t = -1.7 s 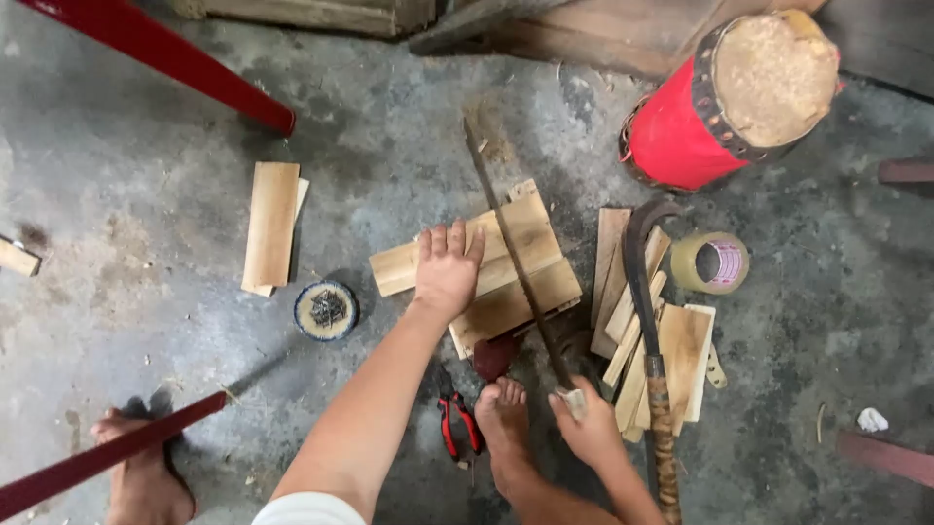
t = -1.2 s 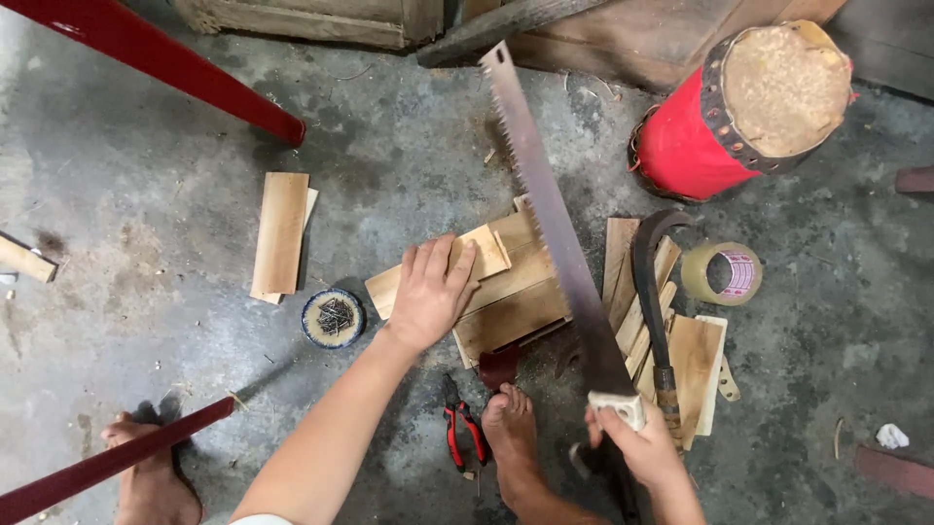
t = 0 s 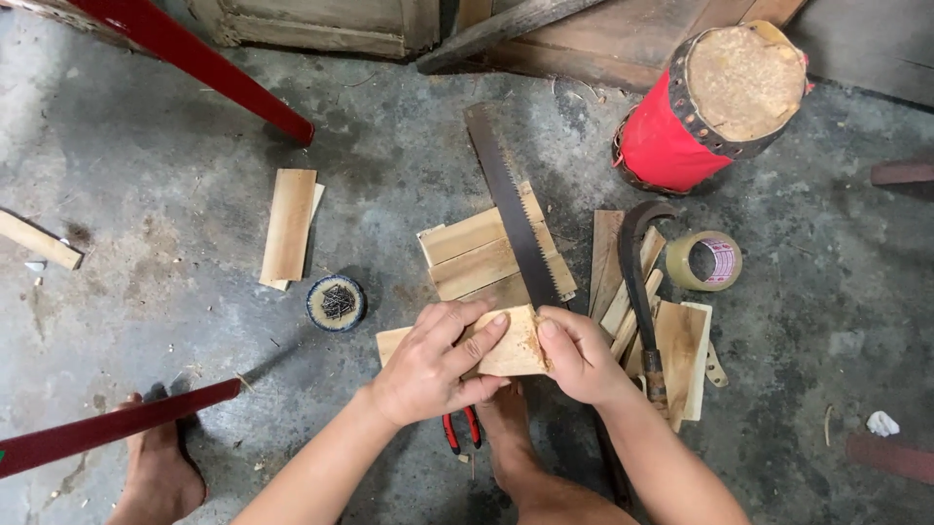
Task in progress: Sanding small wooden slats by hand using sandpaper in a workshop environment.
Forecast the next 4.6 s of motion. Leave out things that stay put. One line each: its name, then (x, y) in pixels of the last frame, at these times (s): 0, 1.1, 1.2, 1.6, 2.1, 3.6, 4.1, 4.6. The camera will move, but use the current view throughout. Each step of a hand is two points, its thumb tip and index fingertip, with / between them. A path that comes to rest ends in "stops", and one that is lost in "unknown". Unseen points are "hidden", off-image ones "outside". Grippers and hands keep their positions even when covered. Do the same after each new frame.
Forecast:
wide pale wooden slat: (467, 347) (478, 305) (513, 285) (506, 291) (525, 289) (534, 222) (532, 239) (516, 243)
brown-streaked wooden slat: (287, 225) (287, 225) (287, 225) (287, 225) (295, 217) (488, 193) (489, 224) (477, 226)
left hand: (506, 375)/(508, 321) (455, 269)/(440, 260) (433, 278)/(424, 275) (445, 313)/(452, 312) (296, 245)/(283, 238) (453, 272)/(481, 244) (471, 295)/(490, 258) (454, 295)/(479, 266)
right hand: (545, 316)/(544, 357) (509, 348)/(505, 317) (523, 334)/(525, 306) (521, 335)/(520, 321) (545, 326)/(523, 327) (511, 308)/(510, 288) (499, 311)/(517, 295) (491, 313)/(501, 298)

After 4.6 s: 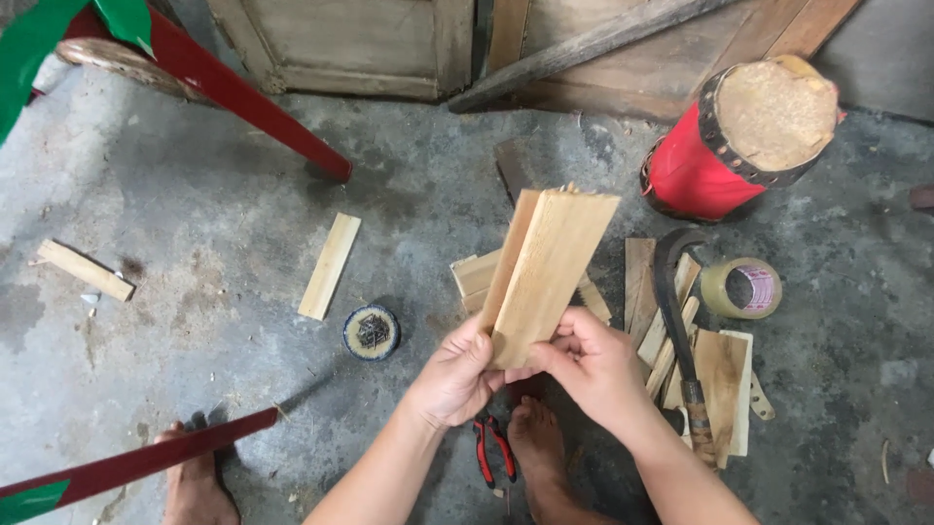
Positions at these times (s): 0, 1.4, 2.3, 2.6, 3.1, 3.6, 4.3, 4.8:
wide pale wooden slat: (552, 277) (500, 410) (542, 356) (556, 341) (557, 382) (521, 341) (523, 334) (531, 355)
brown-streaked wooden slat: (509, 260) (431, 274) stops
red sandpaper piece with grey back: hidden (691, 295) (588, 336) (722, 287) (631, 381) (596, 409) (708, 301) (562, 344)
left hand: (492, 329)/(515, 299) (456, 469)/(496, 401) (518, 366)/(554, 336) (501, 344)/(552, 337) (502, 368)/(564, 379) (476, 330)/(528, 333) (488, 352)/(531, 329) (490, 359)/(539, 349)
right hand: (528, 346)/(538, 331) (726, 337)/(750, 342) (665, 289)/(626, 345) (918, 290)/(788, 300) (717, 265)/(702, 359) (595, 365)/(630, 393) (857, 289)/(760, 266) (626, 329)/(595, 366)

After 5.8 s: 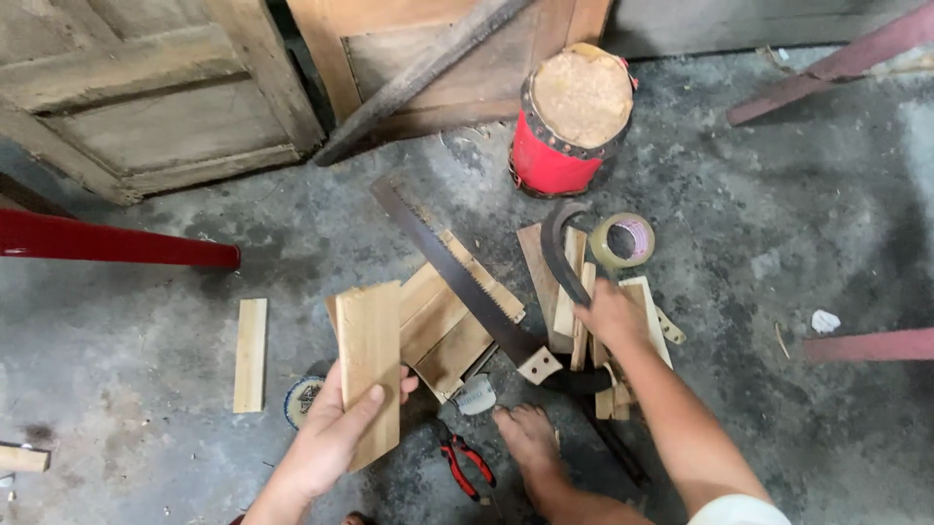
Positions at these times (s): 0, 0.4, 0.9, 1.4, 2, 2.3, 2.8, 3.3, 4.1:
wide pale wooden slat: (369, 372) (381, 359) (400, 319) (394, 308) (398, 305) (397, 304) (394, 305) (394, 315) (398, 308)
curved billhook with wrapped handle: (584, 299) (597, 329) (501, 322) (466, 304) (465, 301) (467, 303) (466, 303) (476, 303) (459, 303)
left hand: (380, 390)/(381, 347) (384, 388)/(394, 355) (395, 341)/(387, 333) (390, 330)/(379, 326) stops
right hand: (574, 308)/(599, 296) (594, 348)/(617, 334) (525, 340)/(531, 338) (476, 330)/(475, 312) (470, 329)/(470, 312) (474, 333)/(472, 316) (474, 339)/(476, 325) (481, 334)/(481, 317) (463, 330)/(467, 326)

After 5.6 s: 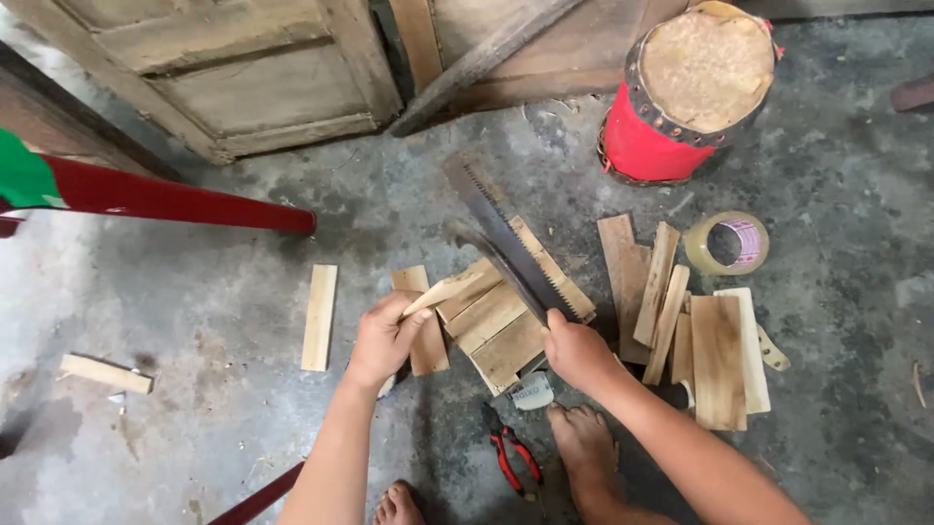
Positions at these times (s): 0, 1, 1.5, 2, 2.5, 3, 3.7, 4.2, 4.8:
wide pale wooden slat: (442, 292) (411, 288) (416, 335) (417, 455) (438, 414) (409, 405) (430, 464) (420, 400) (437, 457)
red sandpaper piece with grey back: (531, 391) (531, 391) (531, 391) (531, 391) (529, 395) (529, 378) (520, 455) (431, 388) (449, 371)
curved billhook with wrapped handle: (546, 318) (582, 308) (657, 309) (621, 399) stops
left hand: (428, 311)/(426, 312) (395, 287)/(393, 271) (379, 293)/(459, 296) (379, 434)/(471, 426) (452, 463)/(420, 380) (432, 440)/(382, 373) (381, 419)/(477, 437) (378, 389)/(454, 375) (400, 418)/(476, 433)
right hand: (544, 334)/(551, 317) (564, 312)/(570, 329) (654, 318)/(672, 297) (533, 379)/(531, 369) (549, 388)/(534, 368) (552, 397)/(548, 386) (540, 405)/(568, 369) (421, 447)/(407, 390) (443, 379)/(446, 324)

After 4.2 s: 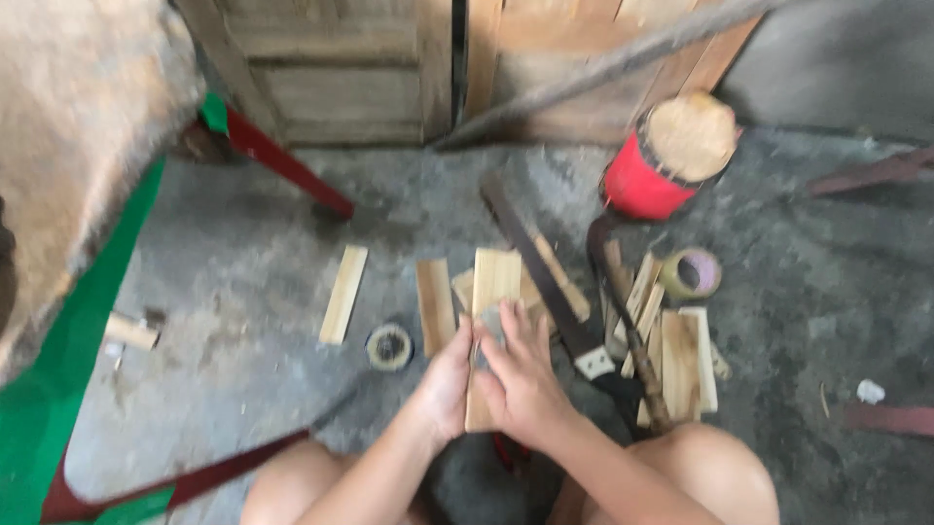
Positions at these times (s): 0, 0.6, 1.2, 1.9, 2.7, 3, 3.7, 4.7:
wide pale wooden slat: (492, 328) (498, 375) (522, 361) (527, 370) (497, 379) (495, 348) (484, 347) (459, 323)
red sandpaper piece with grey back: (496, 324) (525, 301) hidden hidden (517, 289) (474, 340) (546, 277) (457, 370)
left hand: (465, 313)/(516, 315) (481, 336)/(523, 365) (509, 371)/(524, 359) (509, 377)/(532, 376) (474, 342)/(522, 361) (461, 309)/(507, 339) (483, 341)/(492, 321) (455, 310)/(461, 306)
right hand: (481, 371)/(477, 324) (514, 312)/(528, 266) (554, 274)/(547, 284) (573, 292)/(548, 295) (518, 326)/(511, 297) (474, 377)/(466, 350) (571, 310)/(554, 280) (465, 413)/(460, 396)

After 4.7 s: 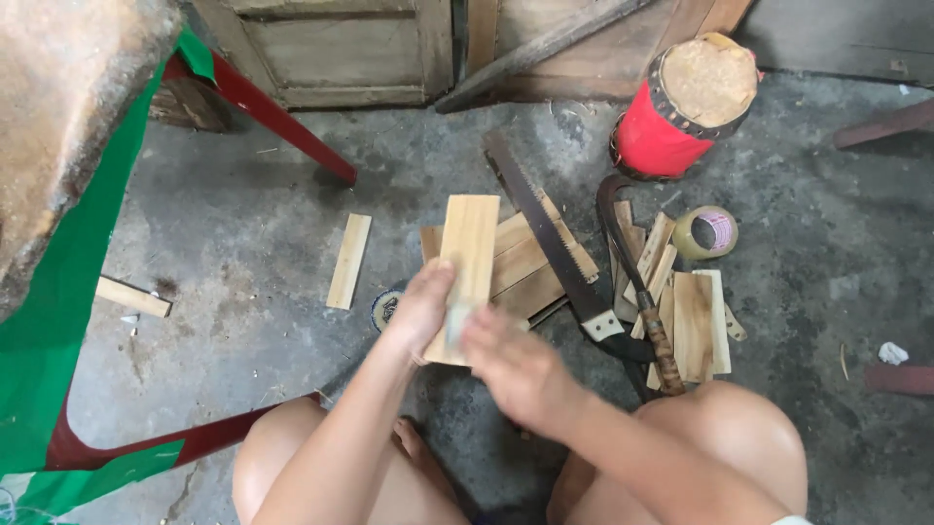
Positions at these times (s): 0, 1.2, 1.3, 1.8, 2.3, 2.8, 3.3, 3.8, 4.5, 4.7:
wide pale wooden slat: (463, 277) (514, 279) (515, 274) (518, 302) (512, 296) (520, 275) (491, 273) (491, 258) (503, 277) (511, 279)
red sandpaper piece with grey back: (460, 322) (483, 268) (468, 297) (562, 215) (520, 242) (477, 292) (628, 206) (483, 323) (527, 262) (587, 197)
left hand: (458, 263)/(465, 261) (431, 270)/(508, 283) (423, 277)/(499, 282) (424, 282)/(522, 309) (428, 277)/(522, 297) (426, 278)/(509, 288) (481, 290)/(483, 284) (458, 269)/(474, 265) (472, 283)/(485, 270) (474, 292)/(487, 276)
right hand: (469, 365)/(463, 349) (482, 326)/(484, 289) (469, 360)/(463, 327) (549, 257)/(538, 242) (518, 280)/(513, 260) (480, 331)/(467, 313) (652, 210)/(637, 197) (472, 356)/(460, 340) (514, 291)/(501, 277) (602, 221)/(581, 209)

